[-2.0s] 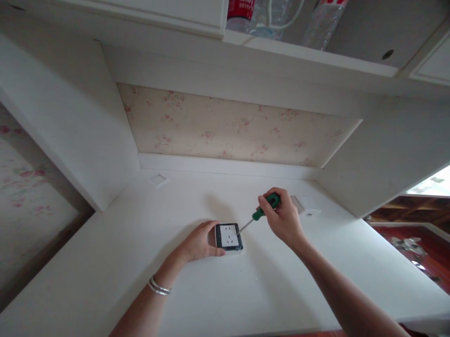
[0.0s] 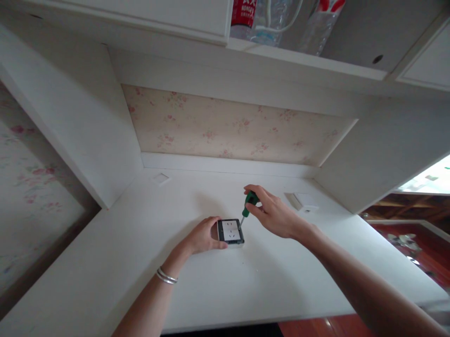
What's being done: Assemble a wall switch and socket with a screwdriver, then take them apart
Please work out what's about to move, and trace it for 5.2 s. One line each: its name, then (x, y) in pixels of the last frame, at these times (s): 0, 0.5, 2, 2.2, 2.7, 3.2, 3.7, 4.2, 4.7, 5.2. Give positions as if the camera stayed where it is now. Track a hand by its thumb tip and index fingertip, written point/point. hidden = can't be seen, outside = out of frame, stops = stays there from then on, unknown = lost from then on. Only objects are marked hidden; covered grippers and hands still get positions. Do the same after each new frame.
right hand: (249, 204)/(245, 191) (249, 202)/(240, 191) (244, 211)/(243, 200) (240, 211)/(243, 198) (246, 211)/(243, 200) (248, 212)/(242, 199) (247, 207)/(248, 197) (246, 210)/(242, 200) (244, 209)/(241, 197) (245, 205)/(248, 197)

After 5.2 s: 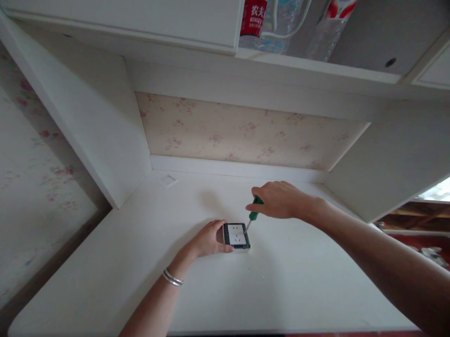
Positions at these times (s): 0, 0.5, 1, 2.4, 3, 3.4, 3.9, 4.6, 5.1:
right hand: (251, 209)/(255, 202) (253, 215)/(245, 203) (252, 209)/(253, 202) (251, 213)/(248, 203) (252, 210)/(252, 200) (250, 209)/(256, 200) (252, 209)/(257, 200) (255, 211)/(251, 201) (250, 211)/(245, 201)

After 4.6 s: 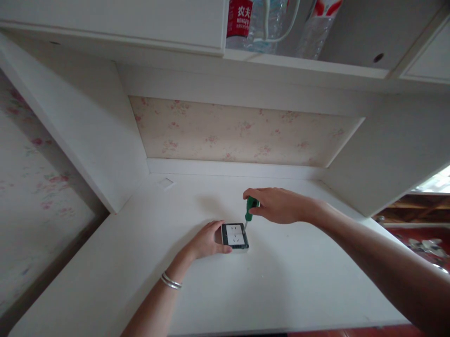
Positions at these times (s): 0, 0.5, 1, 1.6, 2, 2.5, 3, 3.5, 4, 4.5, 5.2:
right hand: (250, 210)/(246, 200) (246, 211)/(241, 201) (254, 212)/(253, 203) (254, 211)/(253, 203) (255, 215)/(251, 203) (248, 209)/(258, 200) (246, 207)/(257, 198) (250, 208)/(255, 202) stops

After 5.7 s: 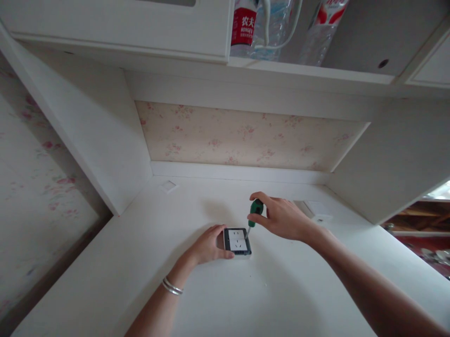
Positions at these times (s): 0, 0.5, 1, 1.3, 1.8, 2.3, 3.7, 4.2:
green-handled screwdriver: (252, 221) (253, 222) (253, 220) (253, 220) (253, 221) (250, 220) (237, 221) (235, 220)
right hand: (251, 214)/(252, 202) (250, 217)/(261, 208) (246, 212)/(265, 208) (248, 211)/(260, 205) (253, 215)/(253, 204) (254, 215)/(250, 202) (241, 216)/(240, 206) (244, 216)/(234, 200)

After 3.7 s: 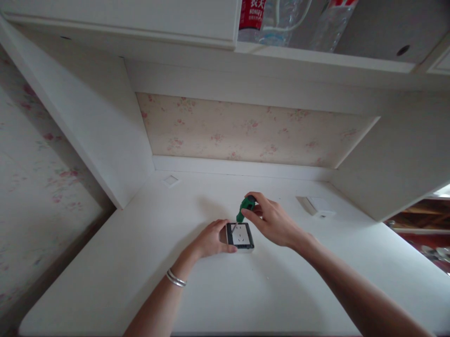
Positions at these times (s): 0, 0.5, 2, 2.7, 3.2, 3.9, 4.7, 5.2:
green-handled screwdriver: (241, 215) (244, 216) (250, 215) (245, 215) (245, 218) (256, 220) (278, 217) (271, 220)
white socket with dark rim: (240, 236) (241, 235) (240, 236) (241, 236) (240, 236) (241, 236) (236, 230) (234, 227)
left hand: (237, 253)/(232, 222) (237, 252)/(232, 222) (238, 252)/(232, 221) (237, 252)/(232, 222) (238, 252)/(234, 222) (238, 252)/(232, 222) (232, 243)/(231, 217) (228, 232)/(224, 213)
right hand: (246, 210)/(244, 201) (248, 211)/(239, 194) (253, 209)/(244, 194) (250, 211)/(239, 196) (236, 214)/(237, 203) (238, 208)/(247, 203) (270, 224)/(276, 231) (262, 233)/(265, 238)

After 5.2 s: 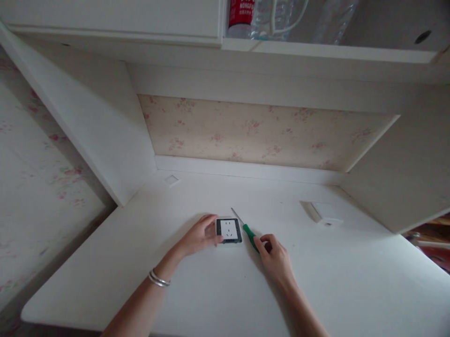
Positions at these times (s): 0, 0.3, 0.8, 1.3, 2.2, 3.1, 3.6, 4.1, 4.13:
white square cover frame: (172, 181) (172, 181) (171, 181) (175, 192) (235, 225) (227, 229) stops
left hand: (220, 235)/(219, 215) (184, 197)/(184, 194) (166, 190)/(171, 186) (183, 202)/(183, 201) (216, 218)/(216, 218) (218, 226)/(218, 218) (226, 243)/(221, 218) (227, 246)/(225, 221) (227, 246)/(225, 221)
right hand: (256, 238)/(260, 244) (260, 233)/(261, 240) (269, 230)/(264, 239) (273, 231)/(266, 240) (246, 222)/(239, 219) (240, 227)/(235, 223) (234, 233)/(235, 220) (230, 241)/(234, 220) (230, 241)/(234, 220)

